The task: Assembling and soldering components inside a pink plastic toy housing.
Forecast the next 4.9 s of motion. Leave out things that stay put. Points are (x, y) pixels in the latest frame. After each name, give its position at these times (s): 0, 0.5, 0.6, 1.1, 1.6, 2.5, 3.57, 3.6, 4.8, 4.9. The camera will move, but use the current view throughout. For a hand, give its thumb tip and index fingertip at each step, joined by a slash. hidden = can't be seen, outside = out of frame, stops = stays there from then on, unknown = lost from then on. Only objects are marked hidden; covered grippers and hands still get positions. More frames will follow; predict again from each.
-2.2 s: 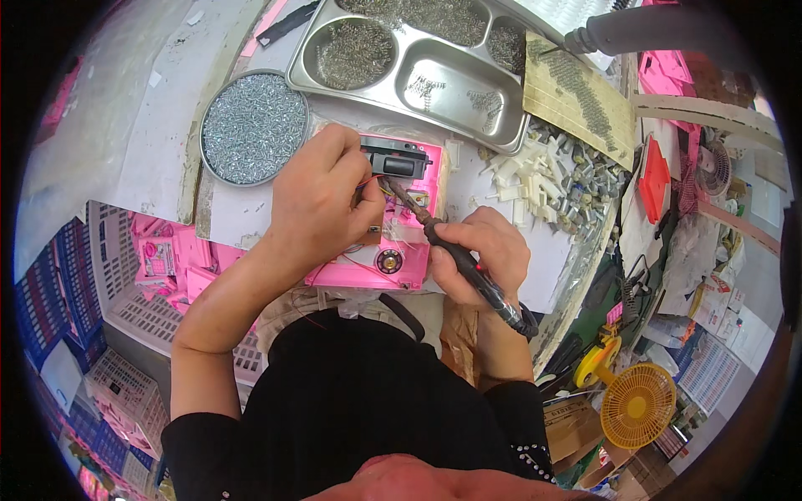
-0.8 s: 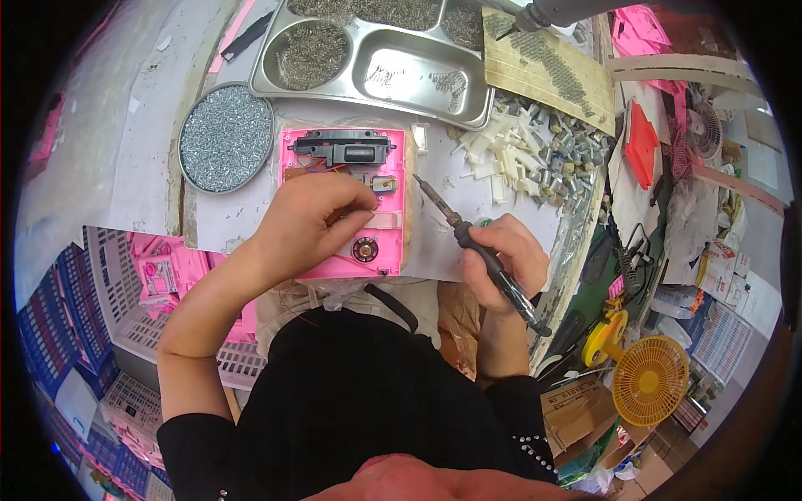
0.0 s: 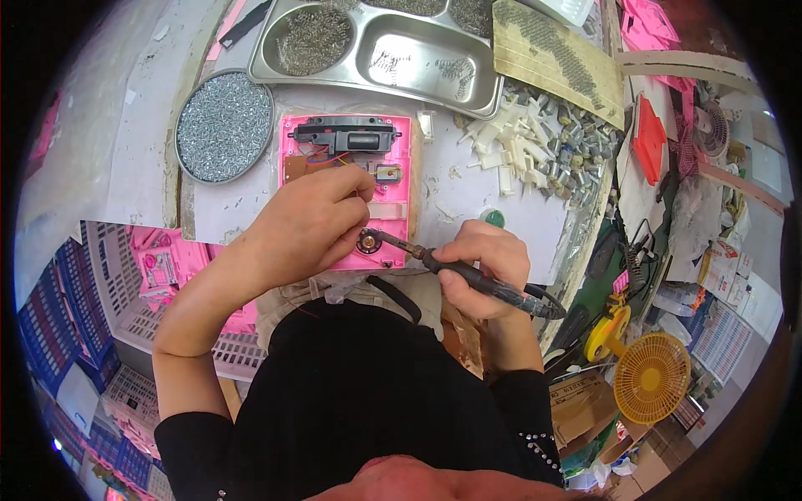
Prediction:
black soldering iron: (461, 272) (459, 268) (466, 269) (471, 272) (463, 270) (631, 373) (637, 278) stops
left hand: (354, 232)/(357, 219) (354, 233)/(355, 222) (356, 233)/(354, 221) (359, 234)/(356, 224) (358, 239)/(356, 229) (345, 229)/(352, 218) (320, 241)/(344, 221) (320, 241)/(344, 221) (361, 205)/(379, 178) (365, 205)/(382, 177)
right hand: (440, 272)/(441, 254) (437, 273)/(437, 251) (443, 271)/(444, 252) (449, 277)/(450, 253) (439, 275)/(440, 253) (642, 340)/(639, 345) (394, 220)/(388, 204) (383, 223)/(376, 208) (396, 178)/(413, 181) (399, 177)/(413, 178)

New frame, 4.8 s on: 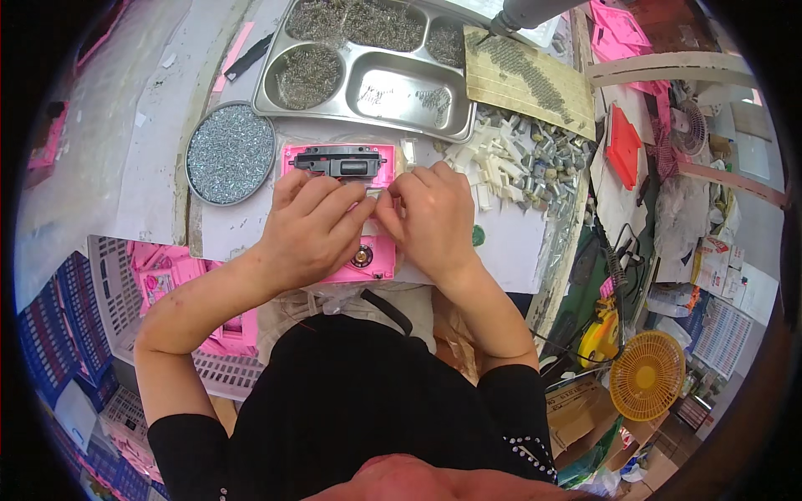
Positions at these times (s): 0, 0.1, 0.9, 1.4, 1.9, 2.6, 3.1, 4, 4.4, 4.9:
pink plastic housing cover: hidden hidden hidden hidden (627, 29) (629, 13) (595, 185) (574, 204) (564, 204) (556, 204)
left hand: (354, 224)/(368, 199) (357, 224)/(372, 198) (358, 229)/(375, 197) (351, 229)/(363, 202) (339, 236)/(350, 215) (344, 241)/(356, 209) (361, 247)/(371, 206) (357, 253)/(358, 206) (364, 244)/(353, 188) (364, 255)/(360, 204)
right hand: (384, 199)/(399, 201) (387, 198)/(400, 199) (395, 205)/(403, 201) (387, 195)/(395, 195) (582, 32)/(599, 34) (673, 27)/(655, 10) (646, 258)/(626, 198) (618, 289)/(601, 224) (613, 291)/(594, 230) (605, 287)/(583, 229)

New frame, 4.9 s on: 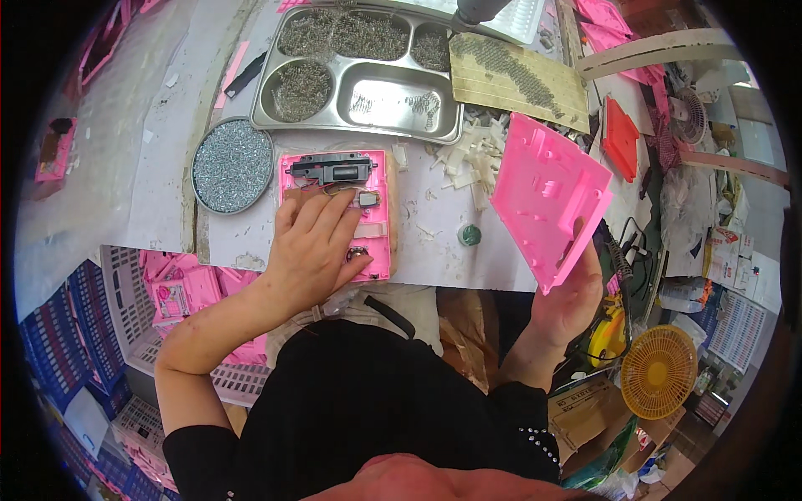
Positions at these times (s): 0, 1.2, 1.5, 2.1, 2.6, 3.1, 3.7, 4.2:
pink plastic housing cover: (551, 199) (320, 131) (447, 204) (471, 212) (375, 180) (458, 184) (472, 192) (468, 193)
left hand: (362, 259)/(355, 209) (294, 197)/(312, 167) (360, 266)/(363, 203) (373, 261)/(371, 201) (332, 227)/(315, 155) (356, 233)/(366, 198) (351, 223)/(347, 194) (351, 238)/(356, 210)
right hand: (604, 279)/(579, 221) (403, 186)/(433, 107) (490, 258)/(507, 198) (516, 264)/(524, 213) (423, 225)/(436, 174) (506, 230)/(515, 185) (519, 242)/(529, 196) (513, 243)/(522, 197)

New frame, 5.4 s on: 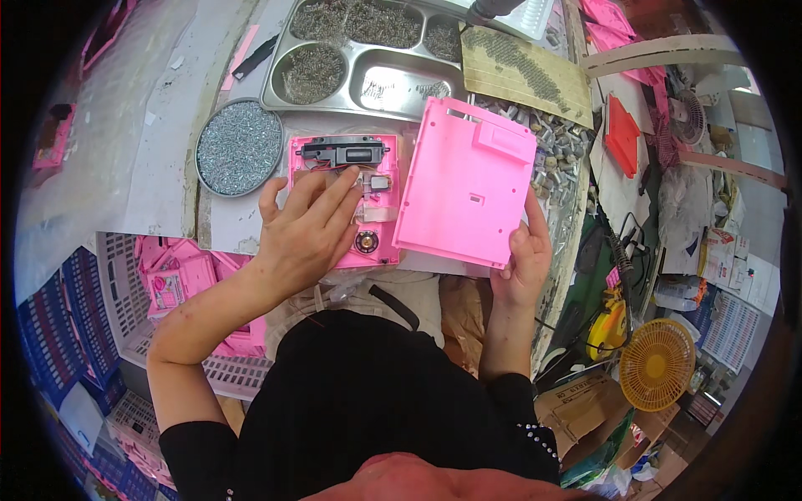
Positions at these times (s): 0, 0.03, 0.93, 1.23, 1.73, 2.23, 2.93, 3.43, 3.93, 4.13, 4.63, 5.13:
pink plastic housing cover: (466, 183) (467, 183) (353, 193) (343, 198) (339, 197) (340, 197) (334, 199) stops
left hand: (345, 221)/(352, 190) (345, 220)/(352, 190) (321, 221)/(296, 157) (313, 231)/(287, 173) (306, 230)/(285, 191) (309, 231)/(288, 192) (250, 185)/(241, 172) (234, 141)/(226, 144) (233, 160)/(224, 165) (288, 163)/(275, 166) (283, 159)/(276, 161) (290, 157)/(280, 168)
right hand: (514, 230)/(520, 186) (517, 230)/(521, 187) (393, 229)/(413, 175) (385, 230)/(396, 180) (376, 234)/(382, 189) (378, 232)/(393, 182) (385, 190)/(395, 153) (255, 134)/(264, 128) (243, 112)/(250, 107) (287, 101)/(304, 101) (394, 136)/(394, 133) (415, 128)/(421, 139)

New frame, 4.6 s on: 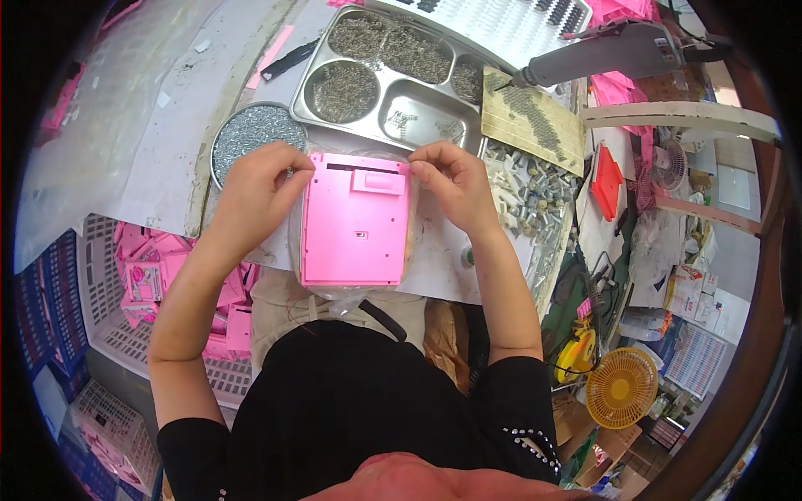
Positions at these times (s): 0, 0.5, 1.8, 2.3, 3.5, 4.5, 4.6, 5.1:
left hand: (307, 174)/(298, 174) (314, 173)/(300, 181) (373, 156)/(367, 152) (392, 164)/(387, 158) (352, 269)/(355, 263) (264, 164)/(258, 158) (262, 163)/(256, 158) (276, 183)/(261, 184)
right hand: (413, 168)/(412, 164) (435, 164)/(436, 174) (395, 224)/(402, 216) (390, 225)/(391, 213) (370, 255)/(364, 239) (406, 233)/(406, 226) (405, 239)/(406, 232) (393, 259)/(394, 254)

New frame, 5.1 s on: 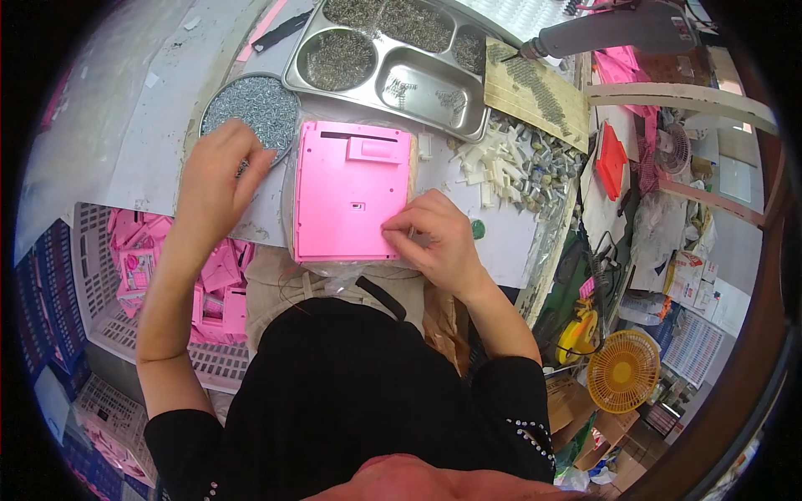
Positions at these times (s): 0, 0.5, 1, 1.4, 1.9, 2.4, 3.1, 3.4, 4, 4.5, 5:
grey electric screwdriver: (614, 31) (614, 31) (575, 269) (528, 276) (553, 296) (549, 307) (485, 338) (510, 298) (493, 229) (504, 123) (563, 172)
left hand: (268, 155)/(251, 157) (323, 237)/(320, 228) (368, 248)/(373, 238) (366, 250)/(362, 235) (247, 130)/(240, 128) (241, 134)/(232, 135) (336, 240)/(344, 231) (337, 238)/(343, 229) (339, 242)/(341, 236) (343, 244)/(343, 241) (348, 221)/(346, 211)
right hand: (392, 233)/(393, 227) (582, 64)/(620, 53) (501, 277)/(503, 221) (447, 290)/(460, 240) (478, 298)/(490, 268) (471, 309)/(481, 284) (407, 320)/(423, 303) (417, 297)/(442, 281) (395, 217)/(421, 209) (409, 116)/(439, 117) (511, 219)/(487, 158)

